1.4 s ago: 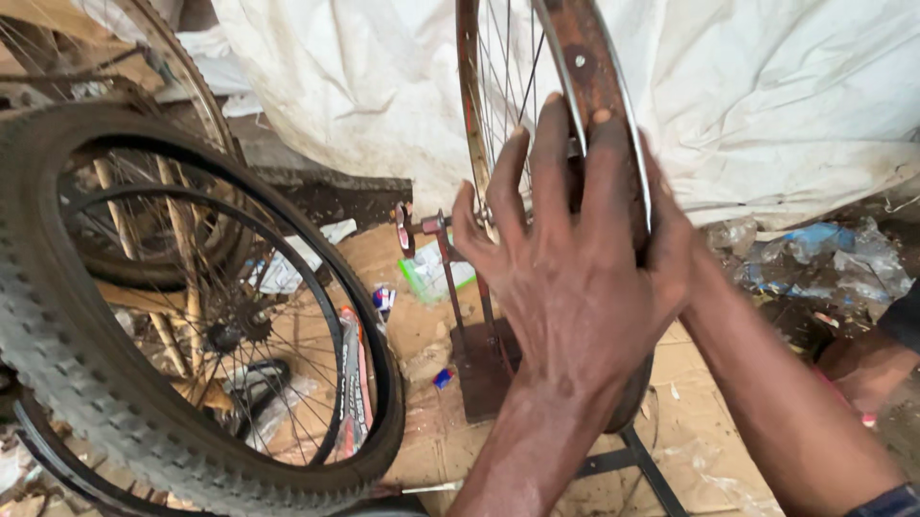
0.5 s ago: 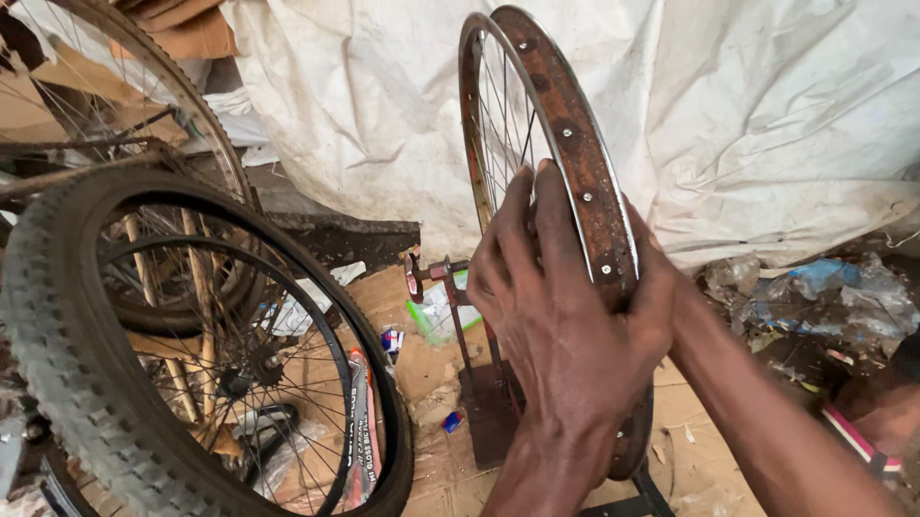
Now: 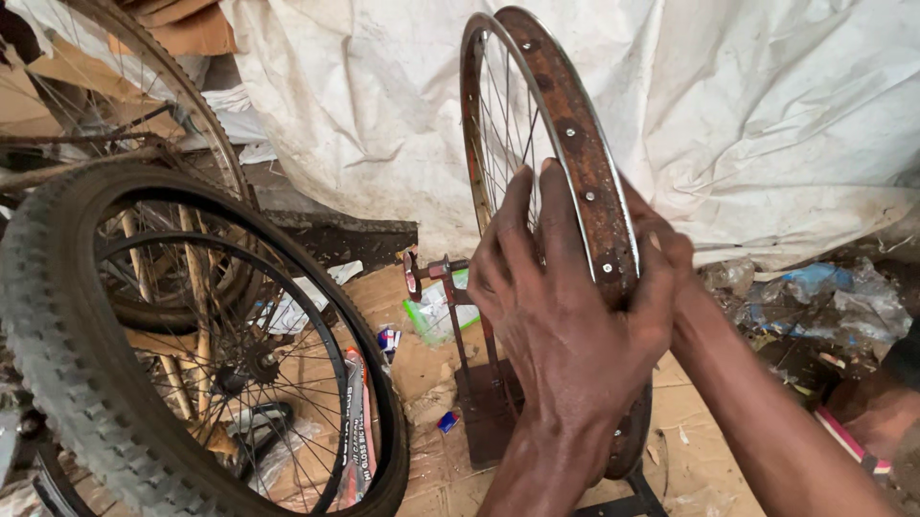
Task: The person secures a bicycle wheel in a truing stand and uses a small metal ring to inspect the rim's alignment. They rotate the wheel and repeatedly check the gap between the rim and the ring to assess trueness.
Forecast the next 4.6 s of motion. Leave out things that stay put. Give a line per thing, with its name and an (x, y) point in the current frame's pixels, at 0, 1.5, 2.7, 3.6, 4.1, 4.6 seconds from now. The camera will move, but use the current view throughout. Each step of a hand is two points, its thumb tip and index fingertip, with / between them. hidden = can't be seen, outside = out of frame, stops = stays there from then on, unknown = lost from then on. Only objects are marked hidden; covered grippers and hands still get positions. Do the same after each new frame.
rusty bicycle wheel without tire: (578, 208) (584, 221) (594, 230) (590, 232) (603, 243) (601, 311)
left hand: (648, 254)/(546, 174) (666, 258)/(557, 172) (655, 246)/(553, 174) (654, 252)/(559, 183) (660, 250)/(580, 180) (538, 380)/(563, 367)
right hand: (604, 208)/(580, 174) (610, 204)/(584, 171) (598, 182)/(571, 162) (621, 185)/(578, 160) (627, 202)/(620, 189) (696, 500)/(695, 485)

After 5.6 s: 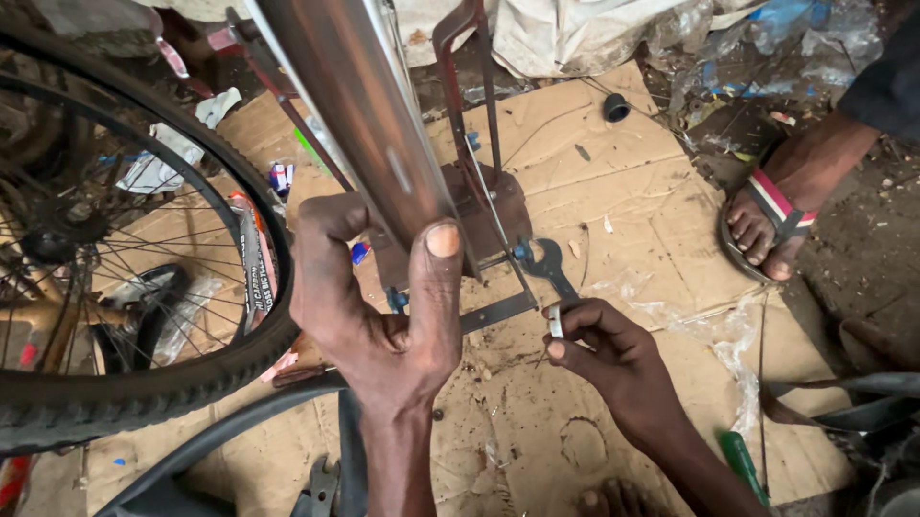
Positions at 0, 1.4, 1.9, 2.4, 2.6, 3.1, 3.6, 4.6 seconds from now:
rusty bicycle wheel without tire: (377, 122) (374, 136) (366, 132) (349, 128) (339, 125) (319, 193) (307, 203) outside
small metal ring (spoke key): (555, 322) (545, 325) (549, 328) (567, 402) (577, 442) (613, 363) (584, 373) hidden
left hand: (434, 221)/(393, 234) (443, 278)/(436, 264) (443, 279)/(435, 266) (435, 271)/(440, 259) (440, 271)/(445, 264) (409, 249)/(411, 233) (446, 221)/(452, 229) (330, 184)/(342, 148)
right hand: (556, 351)/(565, 340) (548, 351)/(550, 342) (552, 354)/(557, 346) (576, 464)/(563, 442) (590, 454)/(584, 444) (624, 387)/(628, 376) (593, 403)/(594, 379) (486, 153)/(464, 27)

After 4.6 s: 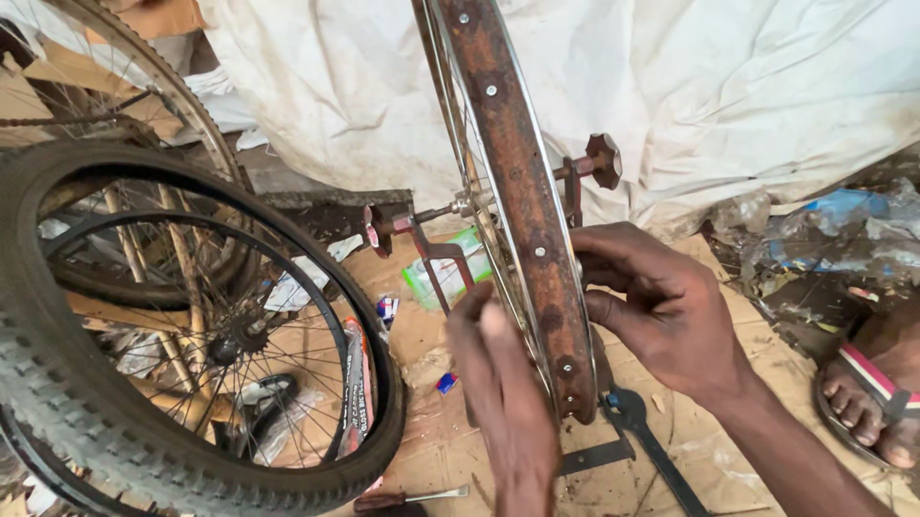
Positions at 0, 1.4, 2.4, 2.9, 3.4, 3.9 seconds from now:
rusty bicycle wheel without tire: (517, 194) (511, 216) (491, 177) (495, 184) (491, 196) (494, 199)
small metal ring (spoke key): hidden hidden hidden hidden (464, 184) (561, 179)
left hand: (494, 318)/(485, 294) (521, 310)/(491, 251) (521, 286)/(479, 226) (527, 282)/(487, 220) (491, 288)/(477, 233) (577, 268)/(468, 195)
right hand: (583, 304)/(571, 236) (512, 254)/(498, 205) (487, 215)/(479, 173) (482, 206)/(478, 168) (469, 185)/(450, 168) (535, 218)/(545, 161)

